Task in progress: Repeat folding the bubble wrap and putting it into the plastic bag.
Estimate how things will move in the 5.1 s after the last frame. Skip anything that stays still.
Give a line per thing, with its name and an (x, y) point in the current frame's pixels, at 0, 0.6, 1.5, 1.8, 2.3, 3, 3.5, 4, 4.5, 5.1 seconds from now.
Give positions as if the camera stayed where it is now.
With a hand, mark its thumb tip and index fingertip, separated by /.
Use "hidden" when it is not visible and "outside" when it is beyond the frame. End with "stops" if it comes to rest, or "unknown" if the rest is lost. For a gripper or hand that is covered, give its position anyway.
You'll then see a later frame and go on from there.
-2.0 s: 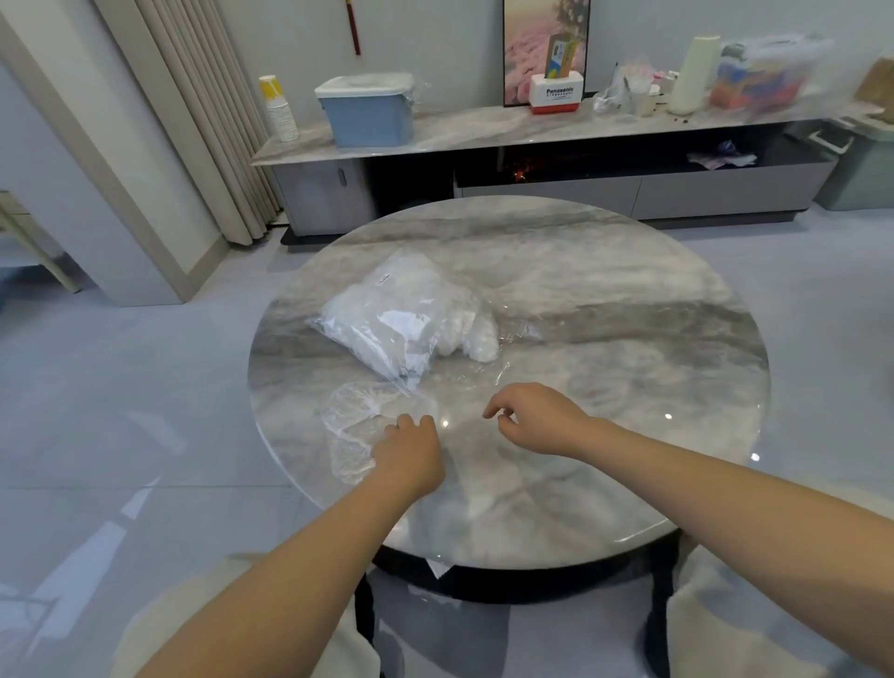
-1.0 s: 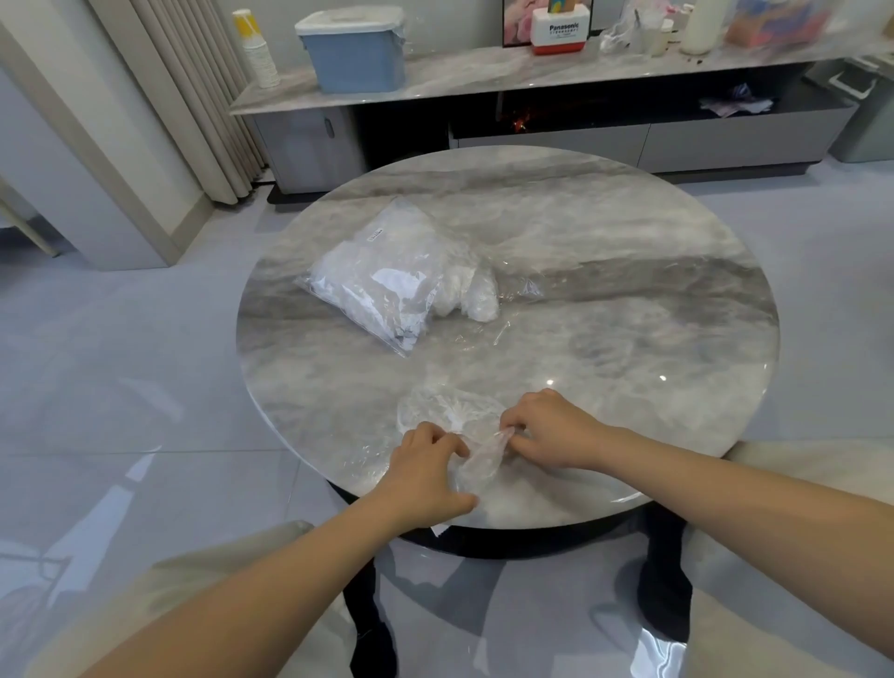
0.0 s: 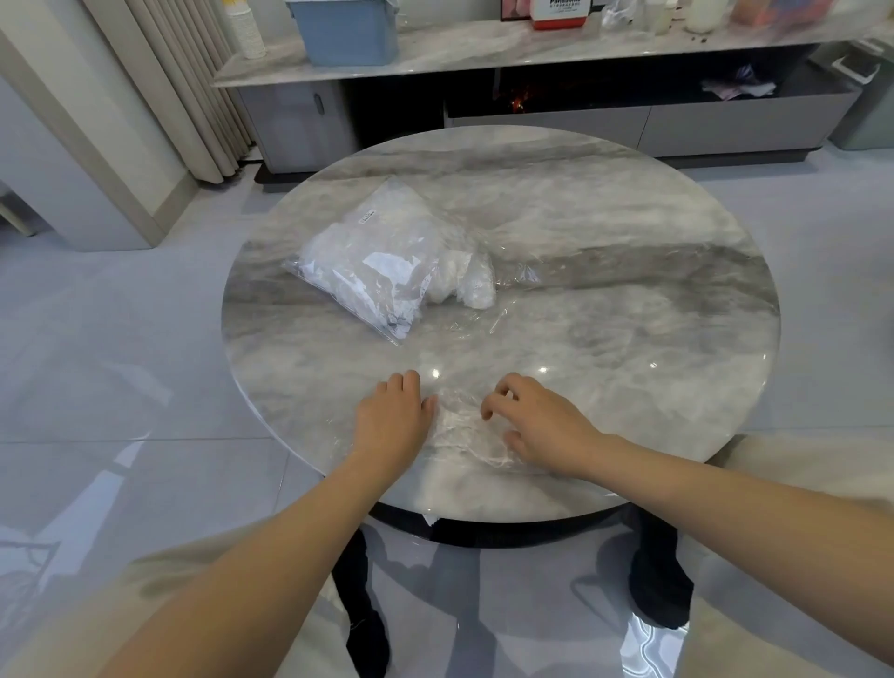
small clear bubble wrap piece: (465, 429) (479, 414) (468, 430) (472, 424) (469, 427) (462, 435) (470, 388) (469, 299) hidden hidden
clear plastic bag filled with white wraps: (390, 257) (390, 257) (390, 257) (390, 257) (390, 257) (390, 257) (390, 257) (390, 251) (373, 252) (366, 257)
left hand: (424, 417)/(407, 408) (475, 472)/(485, 423) (432, 406)/(441, 433) (460, 406)/(445, 396) (471, 440)/(469, 430) (444, 425)/(433, 413) (455, 370)/(447, 368) (441, 373)/(436, 345) (422, 372)/(417, 374) (389, 367)/(380, 369)
right hand: (507, 428)/(485, 412) (515, 453)/(493, 426) (481, 434)/(516, 437) (480, 418)/(516, 433) (484, 437)/(475, 422) (475, 425)/(502, 432) (455, 376)/(466, 378) (486, 294)/(481, 303) (421, 287)/(422, 277) (484, 284)/(467, 282)

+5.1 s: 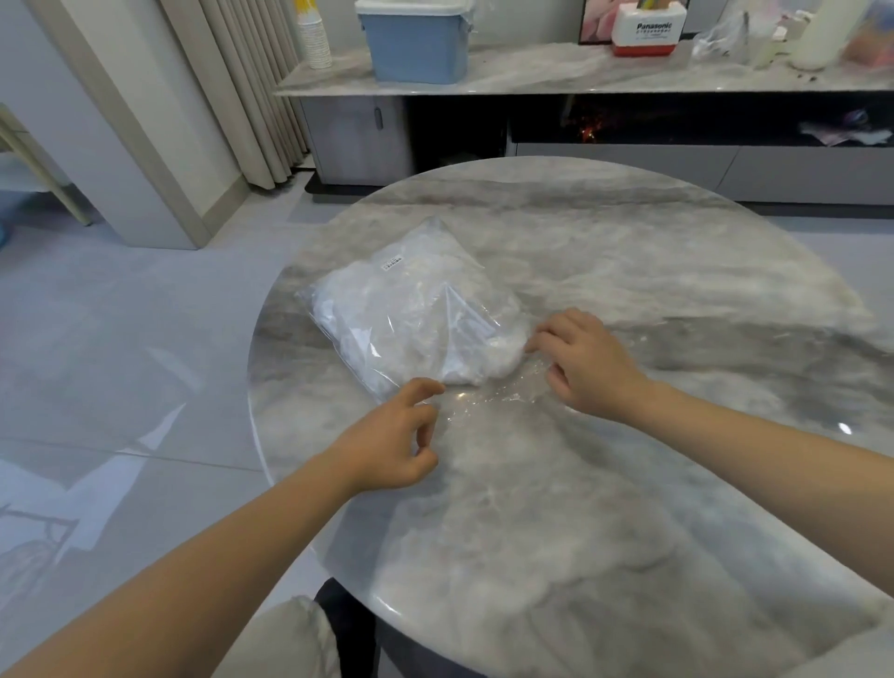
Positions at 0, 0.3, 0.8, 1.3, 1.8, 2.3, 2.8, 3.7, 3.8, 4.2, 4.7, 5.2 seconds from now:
clear plastic bag filled with white wraps: (418, 312) (416, 310) (434, 312) (441, 314) (445, 316) (444, 318) (458, 315) (546, 235) (535, 241) (536, 267) (520, 307) (520, 313)
left hand: (431, 452)/(419, 449) (399, 456)/(387, 454) (378, 437)/(407, 425) (373, 414)/(393, 418) (372, 394)/(370, 400) (378, 397)/(349, 382) (453, 419)/(461, 352) (504, 280)/(524, 273) (496, 284)/(514, 275) (484, 291)/(512, 284) (442, 335)/(443, 330) (477, 370)/(468, 302)
right hand: (556, 360)/(532, 350) (532, 357)/(512, 317) (557, 371)/(552, 376) (586, 410)/(542, 389) (541, 367)/(562, 387) (534, 375)/(539, 376) (529, 379)/(536, 375) (586, 287)/(580, 257) (585, 306)/(585, 274) (578, 321)/(597, 325) (583, 368)/(597, 351) (582, 357)/(589, 303)

